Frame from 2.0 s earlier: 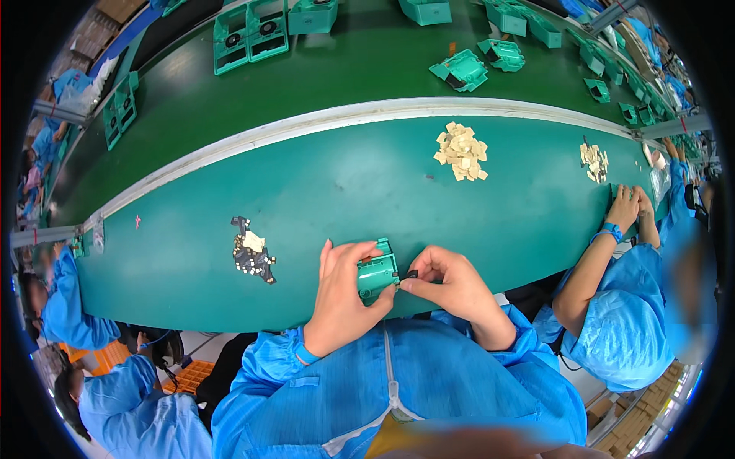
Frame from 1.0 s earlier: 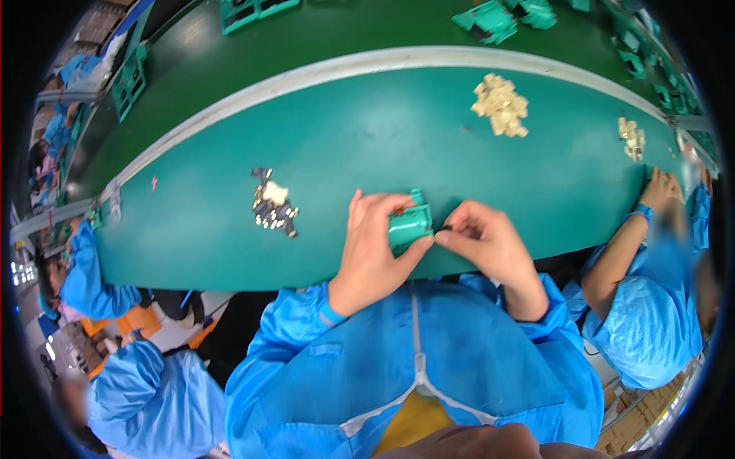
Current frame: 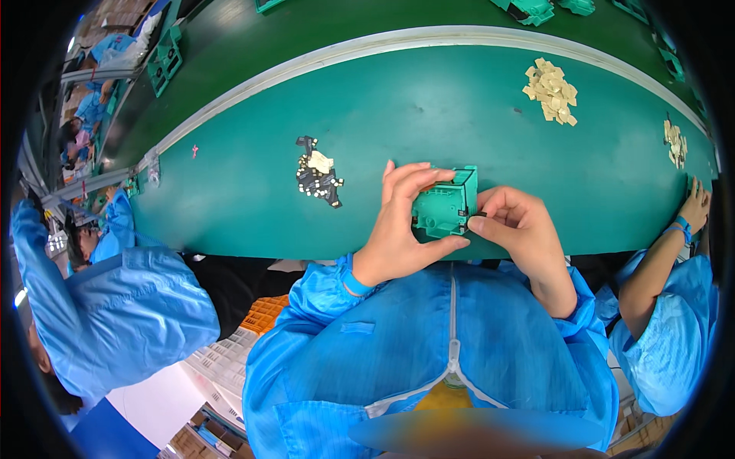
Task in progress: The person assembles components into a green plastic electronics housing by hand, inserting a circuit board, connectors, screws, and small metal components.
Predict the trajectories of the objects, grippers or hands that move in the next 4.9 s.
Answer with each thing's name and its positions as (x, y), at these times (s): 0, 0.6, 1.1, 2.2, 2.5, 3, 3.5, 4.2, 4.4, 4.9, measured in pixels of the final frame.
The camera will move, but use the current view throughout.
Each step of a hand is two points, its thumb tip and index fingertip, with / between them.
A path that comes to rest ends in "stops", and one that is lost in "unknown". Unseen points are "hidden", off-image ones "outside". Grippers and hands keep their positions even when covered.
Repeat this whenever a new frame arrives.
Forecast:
green plastic housing: (446, 204) (443, 206) (442, 202) (442, 202) (440, 204) (439, 208) (443, 205) (454, 200) (459, 195) (587, 57)
small black flex circuit: (478, 215) (455, 230) (452, 226) (448, 226) (447, 227) (443, 229) (447, 225) (475, 210) hidden hidden
left hand: (457, 238)/(442, 176) (447, 244)/(431, 178) (443, 243)/(426, 177) (436, 240)/(425, 183) (434, 241)/(420, 182) (432, 241)/(419, 181) (441, 245)/(425, 174) (467, 240)/(436, 170) (466, 230)/(436, 172) (445, 207)/(422, 166)
right hand: (472, 224)/(486, 224) (464, 231)/(470, 231) (459, 231)/(468, 231) (455, 232)/(467, 226) (453, 228)/(471, 222) (452, 219)/(472, 204) (454, 212)/(472, 189) (482, 196)/(491, 172) (473, 213)/(484, 159) (610, 75)/(603, 61)

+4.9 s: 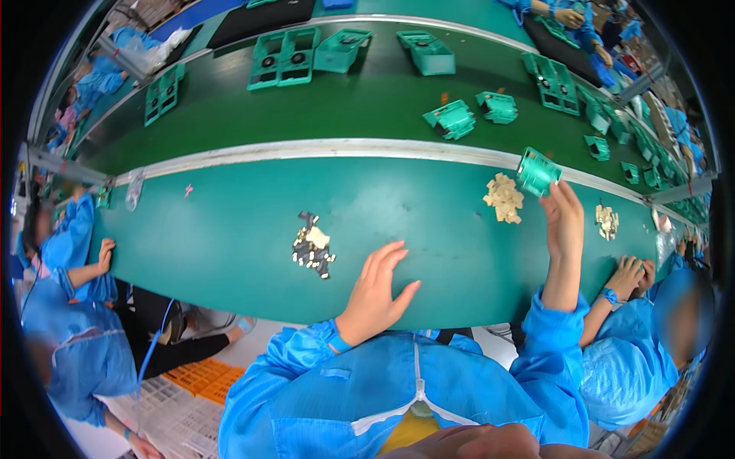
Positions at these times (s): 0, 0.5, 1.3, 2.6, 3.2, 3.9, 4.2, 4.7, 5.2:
green plastic housing: (537, 172) (537, 135) stops
left hand: (417, 286)/(407, 252) (415, 286)/(409, 260) (334, 269)/(321, 234) (341, 266)/(313, 216) (337, 256)/(310, 214) (311, 250)/(307, 246) (330, 248)/(323, 239) (344, 247)/(332, 233) (335, 248)/(332, 242)
right hand: (553, 185)/(550, 173) (545, 143)/(551, 144) (522, 194)/(525, 191) (528, 195)/(530, 195) (533, 198)/(535, 198) (541, 196)/(538, 194) (543, 198)/(540, 196) (546, 198)/(543, 197) (550, 200)/(548, 198)

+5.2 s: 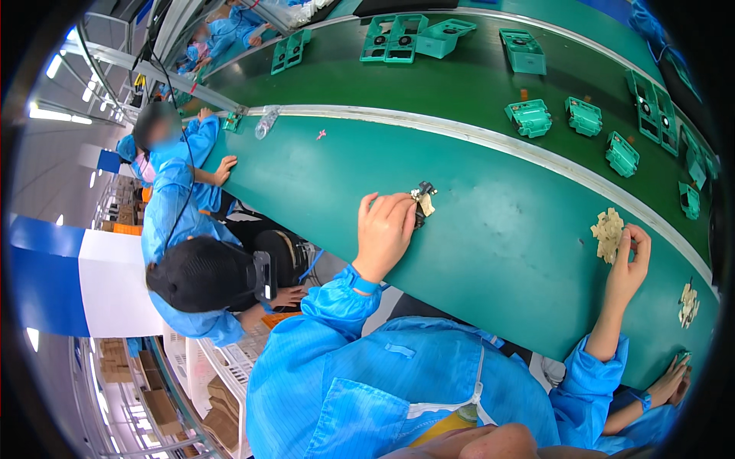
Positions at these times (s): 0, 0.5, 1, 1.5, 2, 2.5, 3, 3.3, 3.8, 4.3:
small black flex circuit: hidden (412, 197) (521, 212) (542, 232) (533, 243) hidden hidden hidden hidden hidden
small black flex circuit: hidden hidden hidden hidden hidden (431, 206) (521, 224) (570, 240) (573, 242) (574, 244)
left hand: (414, 209)/(412, 202) (404, 202)/(403, 199) (513, 203)/(515, 205) (532, 220)/(535, 226) (515, 233)/(522, 233) (420, 206)/(426, 205) (509, 215)/(510, 217) (566, 230)/(565, 238) (571, 235)/(571, 235) (578, 236)/(577, 236)
right hand: (628, 233)/(627, 231) (630, 233)/(629, 231) (558, 242)/(566, 230) (537, 249)/(544, 227) (535, 258)/(543, 236) (547, 253)/(551, 242) (552, 254)/(561, 235) (570, 249)/(576, 239) (573, 245)/(575, 241) (576, 242)/(580, 241)

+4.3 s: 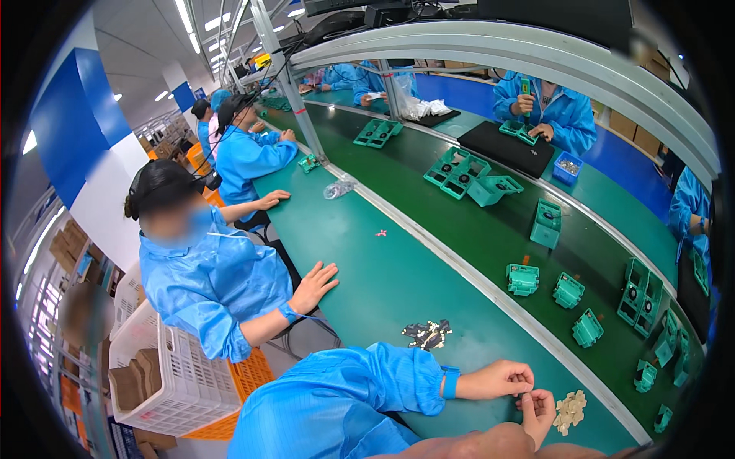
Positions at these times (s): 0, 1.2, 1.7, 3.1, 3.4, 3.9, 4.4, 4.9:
small black flex circuit: (524, 395) (526, 405) (528, 404) (533, 411) (534, 412) (544, 410) stops
left hand: (528, 388)/(528, 388) (529, 400)/(529, 399) (529, 401)/(533, 397) (532, 408)/(537, 401) (533, 407)/(539, 400) (538, 411)/(545, 405) (537, 413)/(542, 410) (538, 416)/(544, 413)
right hand: (526, 395)/(530, 394) (530, 403)/(530, 405) (529, 409)/(530, 407) (532, 416)/(534, 413) (535, 417)/(535, 413) (541, 417)/(542, 411) (540, 419)/(543, 415) (540, 422)/(542, 419)

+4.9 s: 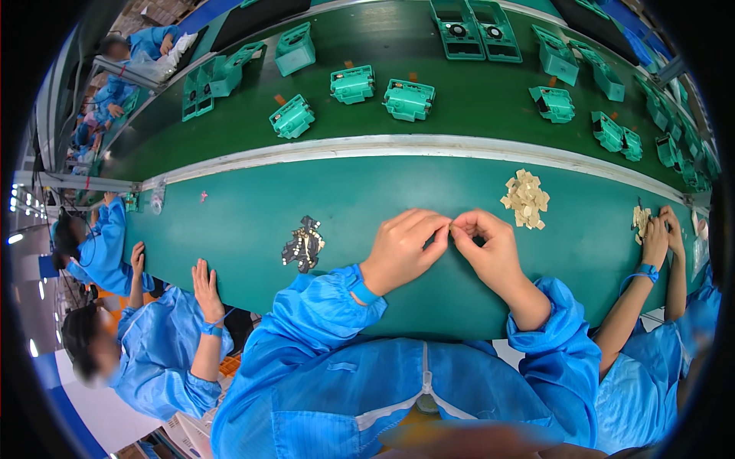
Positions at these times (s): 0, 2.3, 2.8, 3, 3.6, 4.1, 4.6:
small black flex circuit: (451, 223) (481, 228) (489, 226) (490, 226) (499, 225) (510, 225) (518, 223)
left hand: (443, 230)/(444, 223) (473, 233)/(473, 229) (478, 231)/(478, 227) (478, 230)/(478, 224) (483, 225)/(480, 222) (487, 224)/(485, 221) (491, 221)/(490, 218)
right hand: (455, 231)/(455, 226) (485, 237)/(486, 233) (492, 236)/(495, 233) (495, 235)/(497, 232) (503, 233)/(505, 230) (513, 233)/(515, 231) (521, 230)/(524, 230)

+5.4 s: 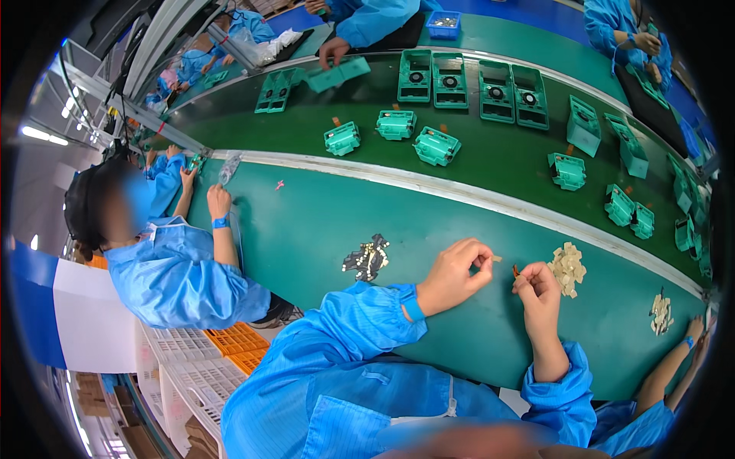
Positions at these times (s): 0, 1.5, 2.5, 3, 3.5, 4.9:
green plastic housing: (195, 165) (195, 165) (195, 165) (195, 165) (195, 165) (354, 264)
small black flex circuit: (516, 271) (529, 274) (554, 273) (558, 271) (597, 254) (602, 262)
small beige backing paper: (497, 258) (509, 260) (527, 259) hidden hidden (561, 271)
left hand: (489, 263)/(486, 258) (504, 267)/(502, 262) (521, 267)/(516, 265) (528, 270)/(525, 267) (545, 294)/(554, 276) (356, 281)/(333, 260)
right hand: (518, 278)/(520, 277) (531, 283)/(533, 281) (556, 280)/(557, 278) (560, 279)/(561, 277) (594, 265)/(593, 262) (602, 269)/(601, 266)

